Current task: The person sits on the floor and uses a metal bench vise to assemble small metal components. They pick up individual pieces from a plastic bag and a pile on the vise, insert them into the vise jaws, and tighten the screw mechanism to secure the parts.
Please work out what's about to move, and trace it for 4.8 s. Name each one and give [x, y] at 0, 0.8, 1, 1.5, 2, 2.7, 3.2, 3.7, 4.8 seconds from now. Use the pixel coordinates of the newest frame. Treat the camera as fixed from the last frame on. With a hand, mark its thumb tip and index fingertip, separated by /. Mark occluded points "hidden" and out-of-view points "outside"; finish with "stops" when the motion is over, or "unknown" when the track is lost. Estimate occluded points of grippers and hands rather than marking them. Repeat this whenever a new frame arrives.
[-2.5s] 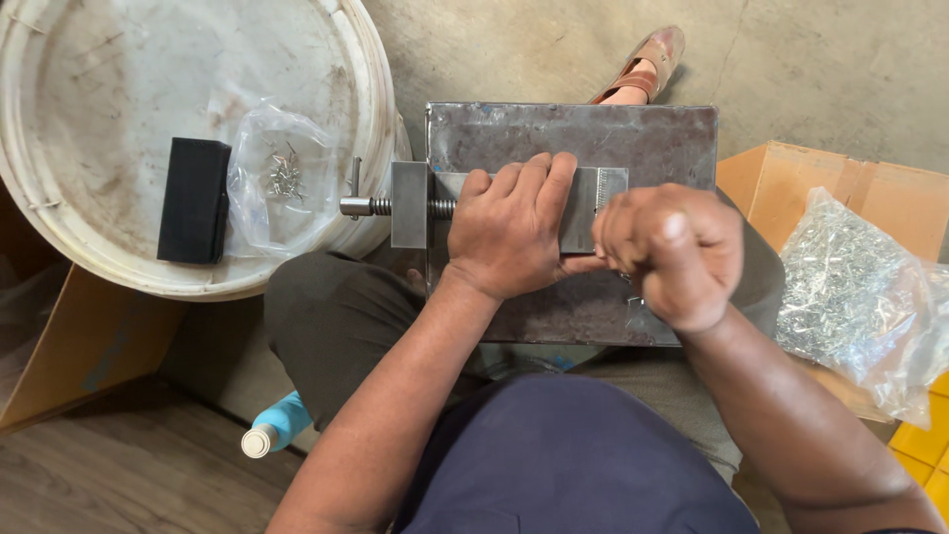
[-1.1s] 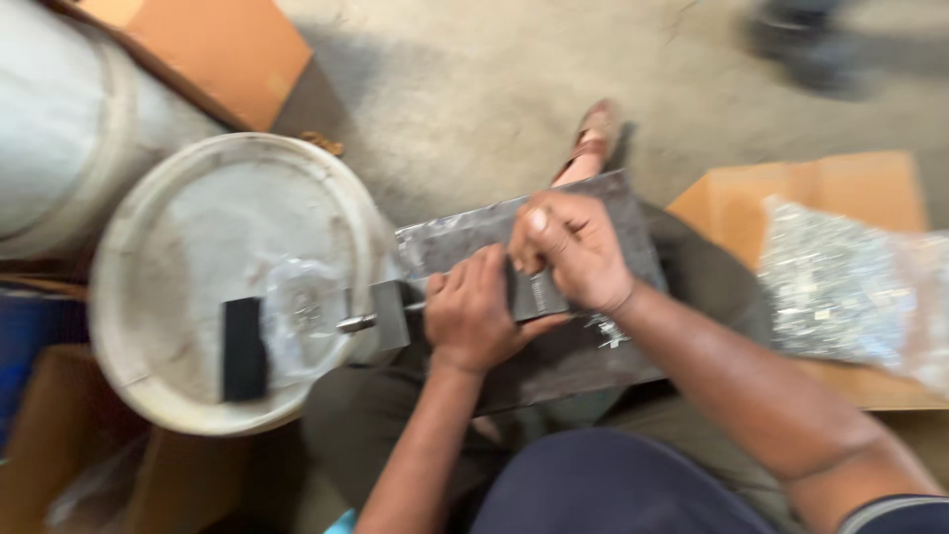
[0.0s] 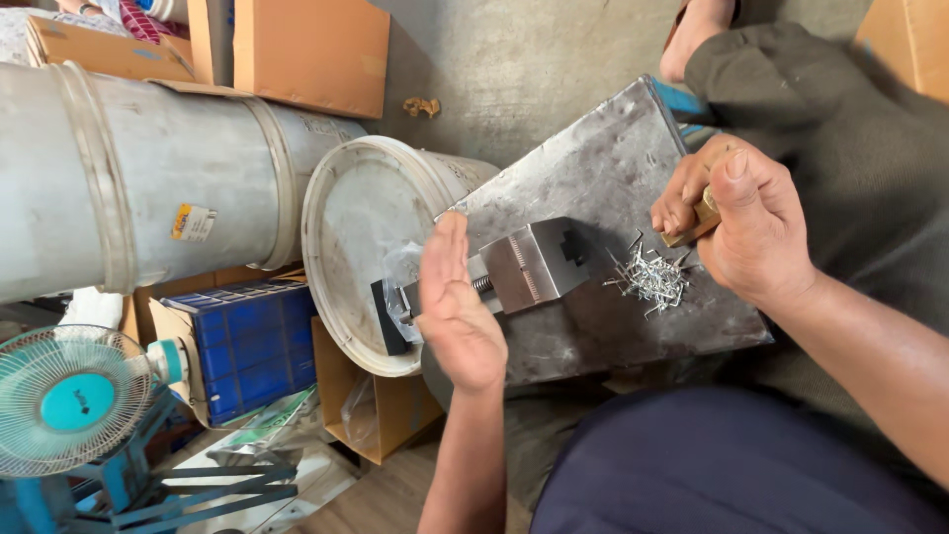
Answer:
brass bar: [694, 223] [700, 223] [688, 228] hidden hidden [535, 152] [559, 177] [520, 189] [520, 189]
vise screw with T-handle: [389, 345] [389, 345] [389, 345] [389, 345] [389, 345] [389, 345] [404, 323] [423, 310] [400, 331]
left hand: [436, 316]/[447, 233] [460, 310]/[492, 212] [444, 322]/[477, 227] [406, 326]/[441, 245] [406, 311]/[432, 234] [423, 335]/[435, 274] [368, 309]/[364, 297] [398, 288]/[417, 297] [409, 339]/[432, 339]
right hand: [741, 171]/[699, 209] [728, 188]/[690, 221] [711, 194]/[682, 226] [478, 271]/[507, 291] [455, 297]/[484, 307] [527, 168]/[525, 136] [530, 168]/[536, 140] [505, 292]/[489, 208] [489, 333]/[480, 221]

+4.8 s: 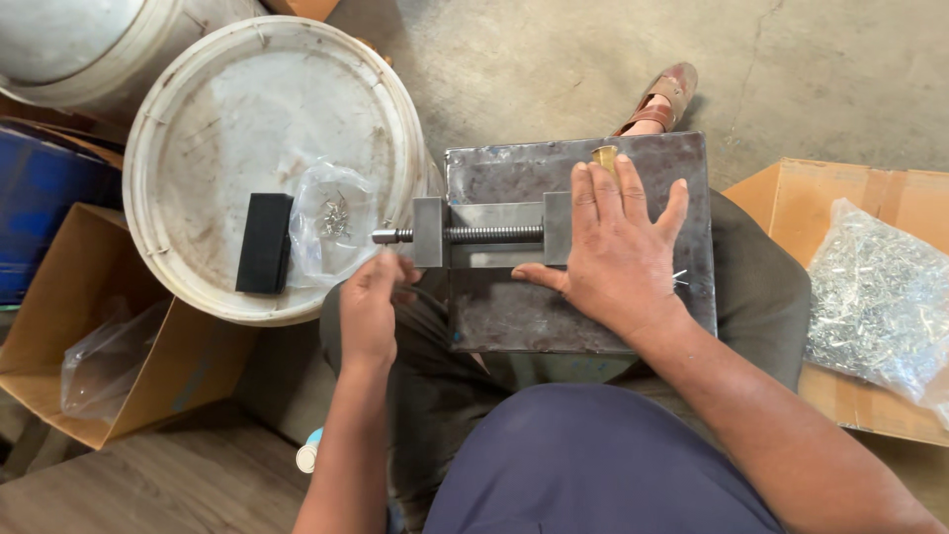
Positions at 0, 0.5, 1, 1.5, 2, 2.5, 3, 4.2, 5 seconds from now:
white lidded bucket: [271, 169] [271, 169] [271, 169] [271, 169] [271, 169] [271, 169] [271, 169] [309, 154] [270, 161]
small bunch of metal pins: [572, 243] [572, 243] [572, 243] [563, 235] [559, 298] [555, 320] [340, 228] [310, 217] [310, 217]
left hand: [382, 252]/[403, 265] [392, 209]/[409, 204] [482, 303]/[514, 307] [558, 270]/[607, 273] [554, 267]/[598, 265] [568, 282]/[594, 293] [333, 208]/[353, 205] [293, 277]/[325, 281] [263, 291]/[288, 321]
right hand: [518, 276]/[587, 166] [519, 276]/[589, 169] [558, 289]/[603, 160] [580, 299]/[587, 188] [568, 360]/[575, 257] [680, 333]/[689, 304] [776, 293]/[751, 287] [702, 302]/[700, 301] [708, 308]/[700, 301]

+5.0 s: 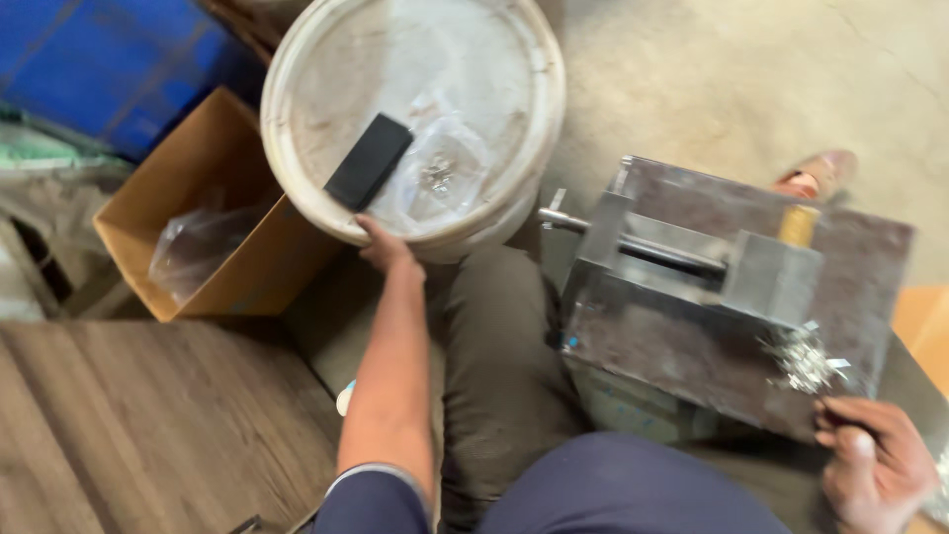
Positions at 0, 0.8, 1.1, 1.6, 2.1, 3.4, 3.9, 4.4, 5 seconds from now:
vise screw with T-handle: [559, 218] [559, 218] [559, 218] [565, 204] [586, 208] [562, 201] [557, 204] [561, 203] [588, 221]
white lidded bucket: [412, 96] [543, 104] stops
left hand: [362, 216]/[365, 254] [526, 210]/[525, 218] [515, 151]/[502, 156] [558, 171]/[563, 150] [568, 196]/[568, 193] [563, 216]/[568, 183] [573, 220]/[566, 190] [572, 197]/[572, 189] [670, 344]/[681, 348]
right hand: [850, 415]/[835, 404] [826, 414]/[833, 409] [807, 426]/[818, 420] [829, 422]/[840, 417] [830, 419]/[843, 415] [830, 418]/[845, 413] [831, 420]/[846, 414] [827, 416]/[839, 411] [812, 397]/[858, 360]

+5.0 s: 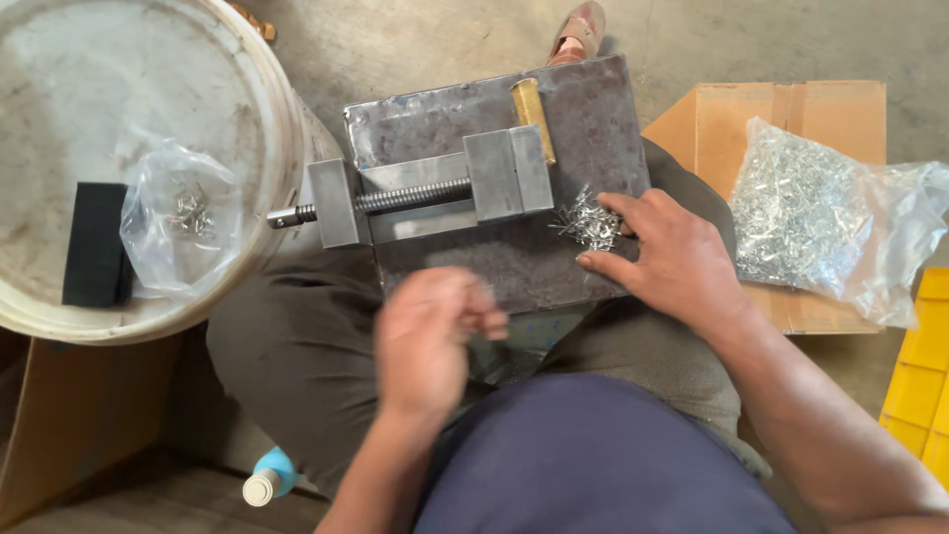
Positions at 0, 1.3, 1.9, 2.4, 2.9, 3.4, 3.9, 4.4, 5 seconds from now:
handful of metal pins: [592, 224] [548, 251] [545, 261] [530, 254] [520, 254] hidden hidden hidden [516, 272]
single metal pin: hidden hidden [568, 257] [573, 243] [522, 163] [512, 165] [512, 165] hidden hidden
single metal pin: hidden hidden hidden hidden hidden hidden [581, 255] [578, 253] [534, 170]
left hand: [440, 289]/[457, 284] [557, 232]/[591, 223] [563, 235]/[591, 255] [574, 248]/[585, 263] [579, 251]/[585, 265] [572, 240]/[585, 265] [566, 246]/[576, 272] [572, 249]/[580, 282] [551, 234]/[568, 263]
right hand: [593, 255]/[608, 203] [576, 261]/[569, 240] [585, 267]/[588, 253] [598, 252]/[592, 238] [544, 173]/[532, 138] [560, 166]/[528, 130] [590, 265]/[581, 253] [588, 275]/[589, 260] [562, 177]/[564, 165]

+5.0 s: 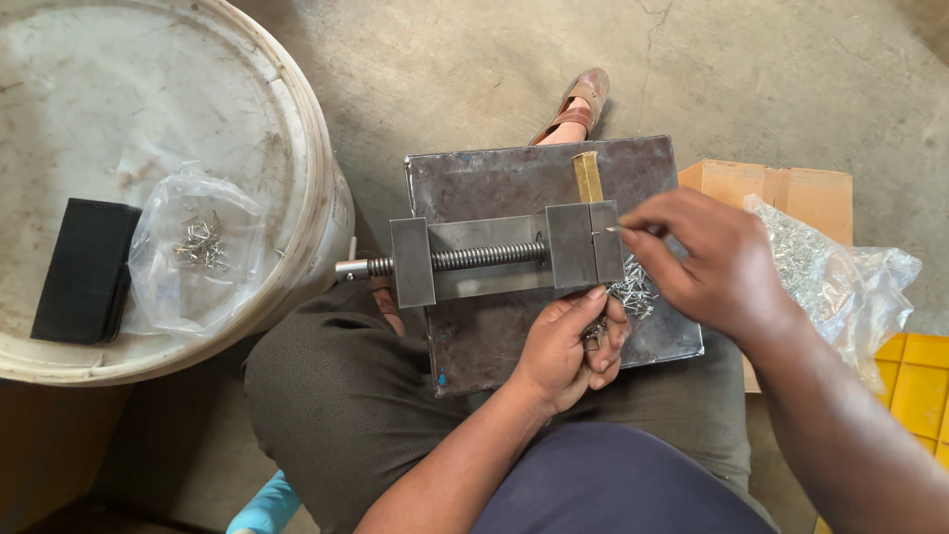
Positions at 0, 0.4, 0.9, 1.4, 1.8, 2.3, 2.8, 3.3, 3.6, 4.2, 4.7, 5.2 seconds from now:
handful of metal pins: [596, 332] [599, 331] [601, 333] [594, 314] [603, 309] [603, 317] [603, 325] [603, 334] [603, 336] [593, 326] [596, 320] [600, 328]
single metal pin: hidden hidden hidden hidden hidden [626, 306] [626, 310] [605, 228] [604, 227] [592, 220] stops
left hand: [597, 288]/[617, 319] [600, 287]/[626, 312] [600, 285]/[638, 298] [583, 282]/[619, 281] [592, 282]/[626, 284] [609, 294]/[631, 319] [610, 297]/[620, 327] [603, 291]/[632, 314] [604, 292]/[634, 315] [586, 287]/[625, 294] [586, 283]/[625, 283] [592, 285]/[632, 286]
right hand: [633, 240]/[637, 229] [615, 231]/[617, 219] [625, 228]/[617, 204] [621, 316]/[614, 295] [627, 311]/[624, 298] [642, 314]/[640, 308] [637, 317]/[638, 305] [621, 231]/[624, 221] [617, 228]/[621, 219] [641, 268]/[640, 250] [621, 320]/[618, 299] [618, 313]/[619, 301]

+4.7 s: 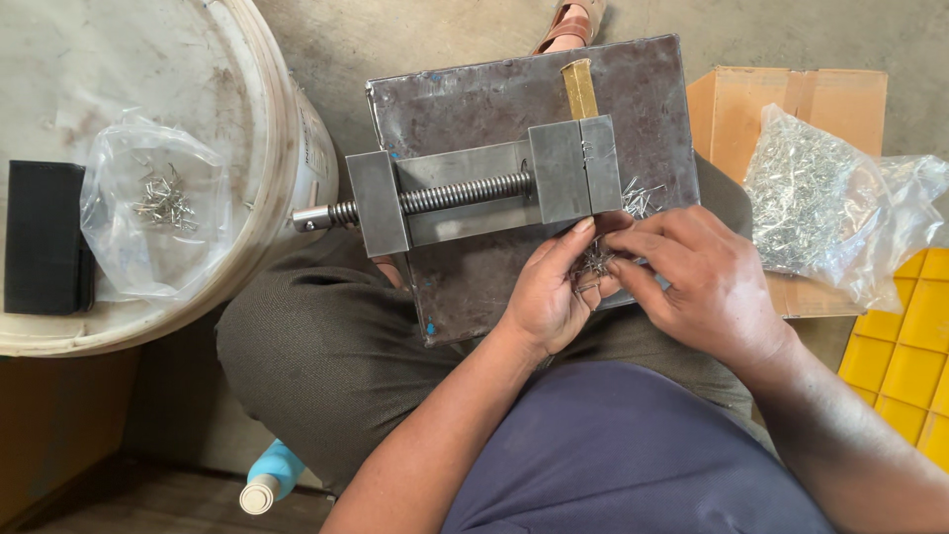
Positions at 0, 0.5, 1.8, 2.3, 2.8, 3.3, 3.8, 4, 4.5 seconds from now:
single metal pin: hidden hidden hidden [585, 286] [607, 267] [624, 180] [595, 158] [594, 157] [589, 173]
left hand: [580, 223]/[624, 221] [586, 225]/[631, 224] [563, 219]/[623, 220] [563, 215]/[628, 214] [599, 233]/[632, 225] [580, 228]/[633, 230] [582, 225]/[638, 231] [579, 224]/[638, 230] [549, 233]/[625, 235]
right hand: [617, 262]/[613, 239] [614, 254]/[615, 240] [594, 278]/[595, 258] [609, 299]/[599, 279] [625, 274]/[627, 258] [644, 187]/[650, 176] [605, 163]/[610, 152] [618, 169]/[615, 143] [601, 314]/[607, 294]

